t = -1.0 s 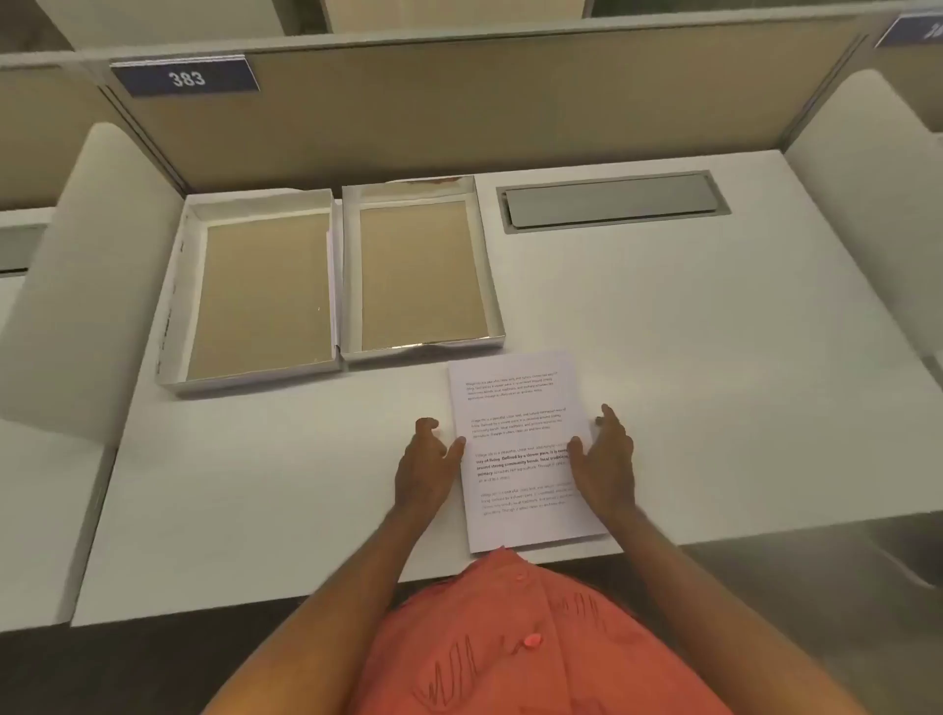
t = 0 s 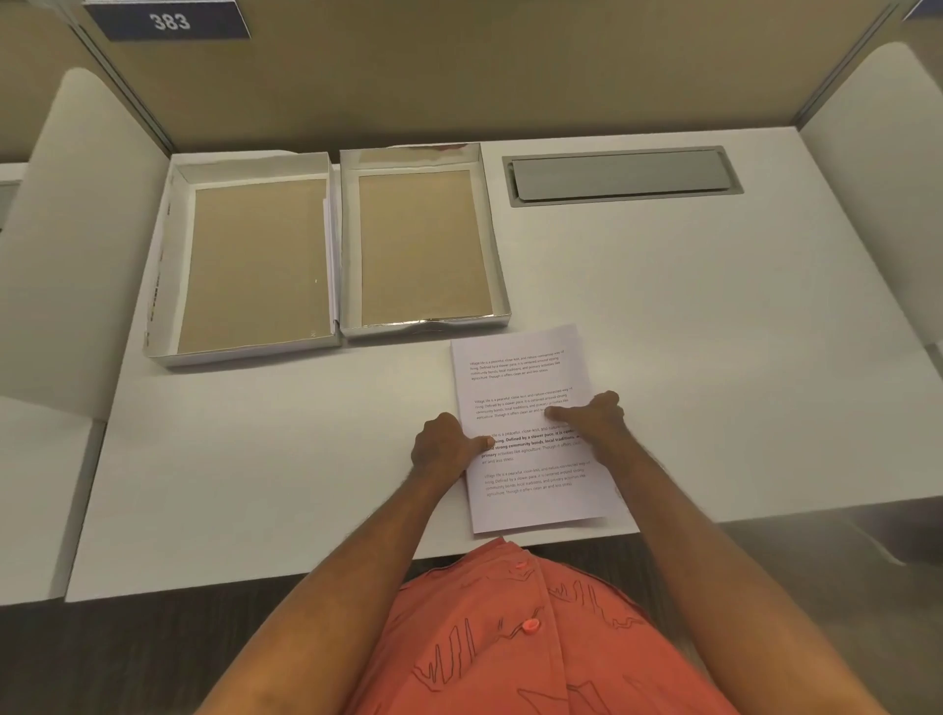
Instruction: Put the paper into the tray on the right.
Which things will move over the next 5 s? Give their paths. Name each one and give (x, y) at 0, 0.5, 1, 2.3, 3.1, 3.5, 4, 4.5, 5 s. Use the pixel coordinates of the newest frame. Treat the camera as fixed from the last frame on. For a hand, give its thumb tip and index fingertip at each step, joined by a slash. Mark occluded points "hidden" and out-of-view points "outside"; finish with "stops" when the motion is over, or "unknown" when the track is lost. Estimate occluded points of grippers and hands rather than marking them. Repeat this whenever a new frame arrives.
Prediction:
stack of printed paper: (529, 426) (530, 426) (529, 427) (535, 371) (456, 230) (424, 218) (420, 239) stops
left hand: (494, 444)/(459, 442) (494, 444)/(457, 441) (493, 443)/(458, 440) (481, 372)/(480, 339) (408, 252)/(399, 239) (385, 231)/(380, 232) (387, 256)/(366, 249) (378, 258)/(371, 240) (324, 251)/(311, 234)
right hand: (546, 413)/(592, 408) (550, 411)/(579, 405) (560, 408)/(563, 396) (578, 379)/(582, 340) (512, 248)/(521, 226) (475, 230)/(483, 222) (473, 255)/(475, 236) (469, 259)/(469, 235) (388, 255)/(394, 231)

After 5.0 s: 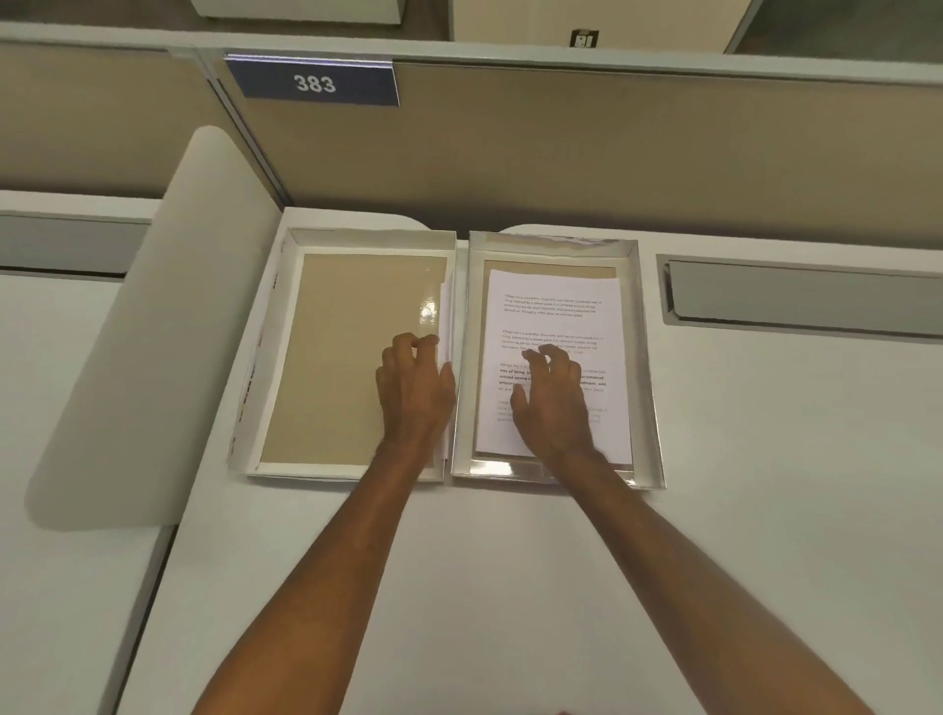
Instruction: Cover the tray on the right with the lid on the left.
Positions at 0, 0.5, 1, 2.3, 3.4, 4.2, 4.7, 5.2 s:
white cardboard box lid: (355, 354) (355, 354) (359, 343) (536, 332) (559, 361) (558, 361) (559, 362) (565, 381)
left hand: (443, 369)/(430, 344) (302, 393)/(243, 371) (238, 374)/(246, 358) (468, 408)/(439, 390) (464, 427)/(458, 387) (467, 422)/(452, 385) (469, 422)/(449, 386) (505, 444)/(475, 381)
right hand: (520, 389)/(529, 355) (443, 420)/(443, 382) (461, 419)/(452, 376) (658, 361)/(648, 345) (664, 424)/(651, 425) (653, 452)/(649, 477) (653, 452)/(661, 449) (633, 457)/(668, 414)

